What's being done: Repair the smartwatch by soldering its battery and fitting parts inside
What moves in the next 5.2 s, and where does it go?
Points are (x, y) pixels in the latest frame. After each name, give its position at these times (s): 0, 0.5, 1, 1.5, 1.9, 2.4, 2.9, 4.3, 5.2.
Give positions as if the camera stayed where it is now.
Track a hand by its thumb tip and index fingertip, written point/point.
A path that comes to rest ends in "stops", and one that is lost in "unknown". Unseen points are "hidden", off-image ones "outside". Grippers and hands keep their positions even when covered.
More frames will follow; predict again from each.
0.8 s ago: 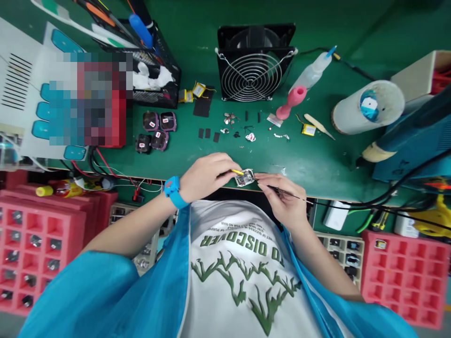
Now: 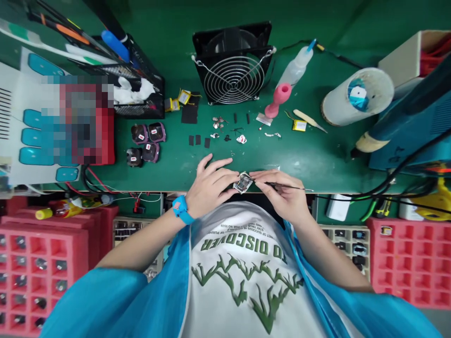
black tweezers: (283, 186) (284, 189) (286, 194) (287, 192) (279, 190) (276, 197) (271, 197) stops
left hand: (238, 190)/(241, 182) (238, 190)/(246, 185) (243, 190)/(247, 182) (251, 187)/(239, 171) (240, 184)/(240, 174) (231, 183)/(230, 185) stops
right hand: (258, 185)/(254, 186) (260, 185)/(254, 186) (261, 186)/(254, 186) (262, 187)/(256, 189) (262, 188)/(255, 189) (250, 191)/(244, 191) stops

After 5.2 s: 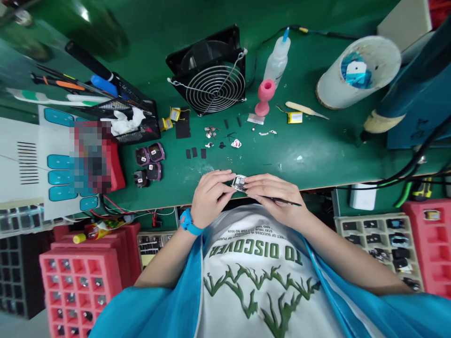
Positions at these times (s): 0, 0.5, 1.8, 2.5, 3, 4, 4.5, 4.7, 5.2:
black tweezers: (275, 199) (275, 200) (273, 200) (271, 199) (271, 201) (293, 180) (274, 188) stops
left hand: (235, 190)/(234, 192) (236, 189)/(234, 193) (235, 190)/(233, 192) (233, 189)/(233, 192) (233, 189)/(232, 192) (221, 190)/(222, 191) (236, 196)/(239, 192) (235, 196)/(239, 195) (238, 195)/(224, 201)
right hand: (251, 198)/(241, 198) (251, 199)/(241, 200) (249, 199)/(239, 201) (251, 199)/(243, 201) (250, 199)/(241, 201) (268, 181)/(267, 183) (251, 191)/(247, 194) stops

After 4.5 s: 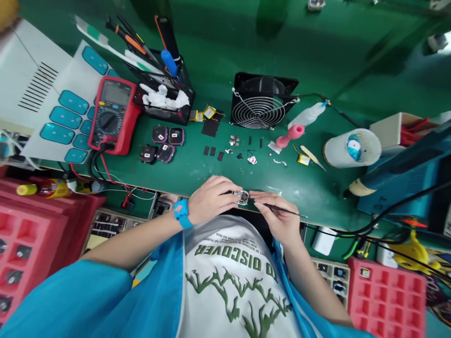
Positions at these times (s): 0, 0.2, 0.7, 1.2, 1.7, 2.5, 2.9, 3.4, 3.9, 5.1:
open smartwatch body with attached yellow battery: (242, 197) (242, 197) (241, 198) (240, 200) (238, 196) (244, 193) (243, 193) (245, 195) (245, 196) (256, 219)
black tweezers: (279, 208) (278, 206) (280, 205) (277, 209) (265, 209) (268, 205) (268, 207) (268, 205) (269, 203) (291, 187)
left hand: (239, 204)/(242, 202) (239, 204)/(241, 204) (239, 204)/(226, 205) (233, 199)/(226, 205) (231, 196)/(230, 197) (234, 196)/(236, 195) (234, 193)/(234, 195) (237, 193)/(233, 195) (235, 192)/(232, 194) (247, 214)/(253, 210)
right hand: (257, 204)/(254, 205) (255, 202)/(252, 203) (256, 202)/(253, 203) (255, 205)/(251, 206) (248, 202)/(242, 204) (253, 199)/(244, 199) (251, 201)/(243, 200) (253, 199)/(244, 199) (255, 197)/(247, 198) (266, 213)/(260, 210)

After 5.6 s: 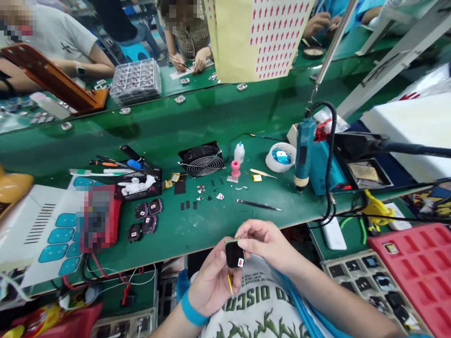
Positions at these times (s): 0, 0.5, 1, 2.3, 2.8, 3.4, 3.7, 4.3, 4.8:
open smartwatch body with attached yellow battery: (235, 254) (230, 247) (220, 233) (221, 232) stops
black tweezers: (259, 205) (259, 205) (254, 206) (251, 219) (239, 228) (243, 228) (245, 227) (251, 248) (249, 251)
left hand: (225, 251)/(237, 251) (224, 250)/(229, 244) (216, 240)/(221, 231) (219, 239)/(220, 237) (221, 238)/(222, 238) (222, 236)/(222, 238) (223, 237)/(223, 237) (226, 236)/(223, 237) (225, 234)/(217, 242)
right hand: (237, 243)/(238, 241) (232, 236)/(232, 235) (252, 209)/(253, 207) (236, 221)/(232, 224) (225, 232)/(222, 236) (231, 234)/(225, 235) (231, 233)/(226, 234) (234, 243)/(225, 241) (234, 243)/(224, 243)

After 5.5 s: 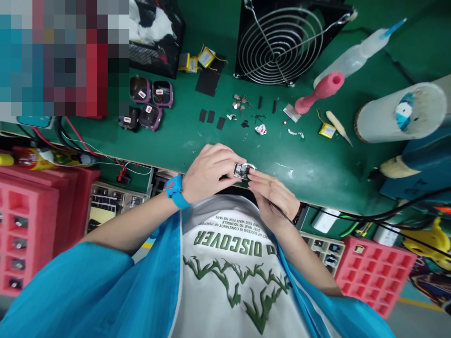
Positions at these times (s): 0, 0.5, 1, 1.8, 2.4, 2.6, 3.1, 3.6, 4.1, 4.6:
open smartwatch body with attached yellow battery: (244, 172) (244, 172) (244, 170) (244, 170) (244, 171) (244, 171) (245, 171) (251, 179) (273, 227) (272, 234)
black tweezers: (277, 207) (277, 206) (277, 204) (278, 207) (283, 198) (308, 182) (305, 175) stops
left hand: (243, 177)/(229, 180) (242, 178)/(230, 180) (239, 179)/(241, 180) (238, 178)/(240, 178) (238, 178)/(241, 177) (239, 177)/(238, 178) (242, 180)/(233, 176) (248, 190)/(238, 188) (269, 237)/(253, 240) (265, 246)/(251, 244)
right hand: (253, 190)/(245, 186) (251, 190)/(245, 186) (252, 190)/(246, 183) (252, 190)/(247, 182) (255, 189)/(253, 186) (282, 178)/(278, 184) unknown

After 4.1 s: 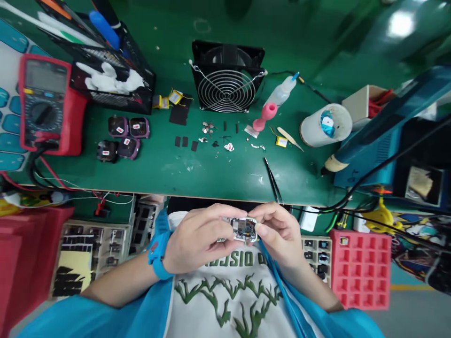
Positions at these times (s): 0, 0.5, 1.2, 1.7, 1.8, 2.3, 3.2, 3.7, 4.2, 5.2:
open smartwatch body with attached yellow battery: (245, 229) (244, 236) (244, 227) (237, 231) (237, 231) (224, 192) (228, 186) stops
black tweezers: (273, 181) (273, 181) (273, 181) (273, 181) (273, 181) (273, 181) (280, 179) (256, 191) stops
left hand: (242, 239)/(229, 245) (240, 248)/(229, 250) (237, 234)/(237, 223) (227, 225)/(233, 221) (228, 226)/(233, 222) (224, 201)/(225, 194) (219, 187)/(219, 193) stops
right hand: (256, 230)/(251, 218) (256, 233)/(252, 225) (251, 227)/(250, 218) (248, 221)/(247, 220) (248, 221)/(247, 220) (257, 195)/(254, 192) (265, 183)/(267, 179) (236, 191)/(232, 190) stops

